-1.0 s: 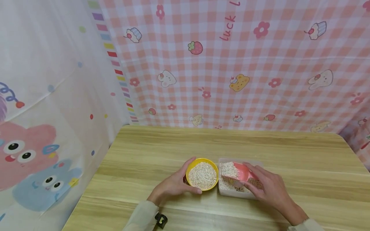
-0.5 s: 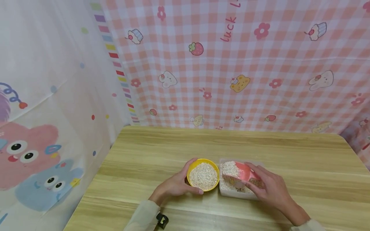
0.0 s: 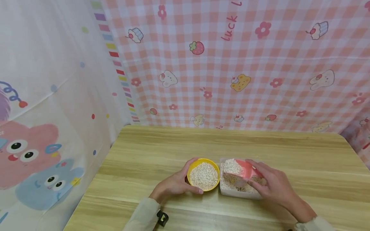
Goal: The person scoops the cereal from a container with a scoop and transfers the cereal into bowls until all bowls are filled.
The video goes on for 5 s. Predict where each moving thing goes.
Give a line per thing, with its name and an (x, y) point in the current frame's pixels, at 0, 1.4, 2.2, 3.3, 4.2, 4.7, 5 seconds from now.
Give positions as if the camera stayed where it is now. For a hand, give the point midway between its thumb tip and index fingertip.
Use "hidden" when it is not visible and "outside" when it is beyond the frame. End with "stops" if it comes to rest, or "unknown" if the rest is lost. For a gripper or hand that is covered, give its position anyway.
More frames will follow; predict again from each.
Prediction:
pink plastic scoop: (240, 169) (224, 167) (221, 170) (217, 171) (212, 167) (213, 160) (219, 159)
right hand: (243, 169) (225, 165) (219, 168) (214, 169) (209, 165) (214, 157) (219, 159)

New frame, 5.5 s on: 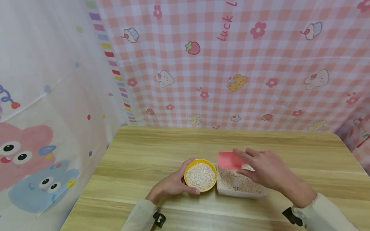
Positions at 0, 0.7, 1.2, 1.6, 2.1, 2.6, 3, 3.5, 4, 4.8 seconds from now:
pink plastic scoop: (232, 160) (246, 171) (251, 180) (249, 181) (241, 181) (235, 179) (232, 177) (231, 175) (231, 174) (233, 177)
left hand: (195, 170) (197, 162) (215, 168) (220, 170) stops
right hand: (232, 161) (247, 170) (249, 178) (247, 179) (239, 180) (233, 179) (233, 174) (228, 174) (230, 173) (233, 175)

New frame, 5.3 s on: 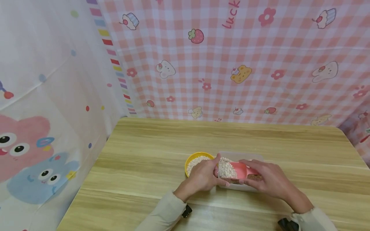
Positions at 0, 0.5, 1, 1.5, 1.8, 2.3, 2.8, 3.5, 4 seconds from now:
pink plastic scoop: (235, 170) (235, 169) (235, 169) (235, 168) (236, 168) (236, 166) (236, 164) (230, 158) (221, 157)
left hand: (222, 165) (222, 165) (209, 160) (200, 157) (194, 155) (195, 162) (196, 164) unknown
right hand: (237, 169) (238, 168) (238, 167) (237, 167) (238, 166) (239, 165) (238, 164) (232, 157) (223, 156)

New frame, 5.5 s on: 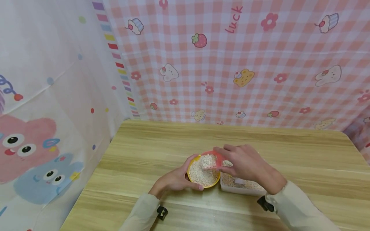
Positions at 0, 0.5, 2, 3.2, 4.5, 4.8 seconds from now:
pink plastic scoop: (214, 160) (213, 158) (221, 158) (252, 168) (248, 170) (244, 169)
left hand: (199, 166) (200, 166) (199, 167) (199, 163) (222, 170) (222, 171)
right hand: (213, 158) (212, 156) (220, 158) (251, 167) (246, 168) (241, 168)

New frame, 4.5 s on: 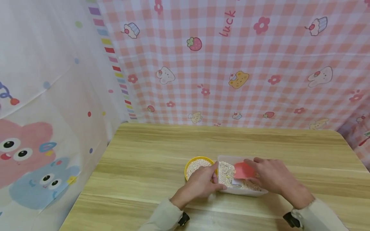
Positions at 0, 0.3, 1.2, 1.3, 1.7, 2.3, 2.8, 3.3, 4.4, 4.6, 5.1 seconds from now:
pink plastic scoop: (245, 170) (241, 169) (234, 177) (233, 177) (232, 178) (231, 176) (233, 175) stops
left hand: (219, 171) (219, 171) (219, 171) (219, 171) (219, 171) (219, 171) (219, 171) (219, 172) (219, 171) (219, 171) (208, 168)
right hand: (242, 169) (238, 168) (231, 175) (231, 175) (231, 176) (230, 173) (232, 173) (235, 173) stops

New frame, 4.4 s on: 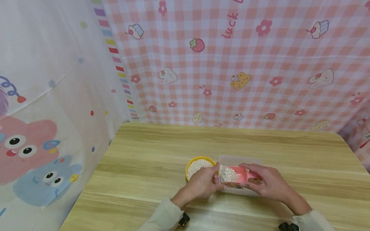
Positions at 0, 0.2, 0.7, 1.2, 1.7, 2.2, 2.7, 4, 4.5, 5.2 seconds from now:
pink plastic scoop: (235, 175) (235, 174) (235, 174) (235, 174) (235, 174) (235, 173) (236, 174) (233, 167) (227, 163) (223, 164)
left hand: (220, 171) (220, 172) (209, 168) (198, 162) (191, 163) (194, 167) (196, 167) stops
right hand: (237, 173) (237, 172) (237, 172) (236, 172) (236, 171) (236, 172) (237, 172) (235, 164) (229, 162) (225, 163)

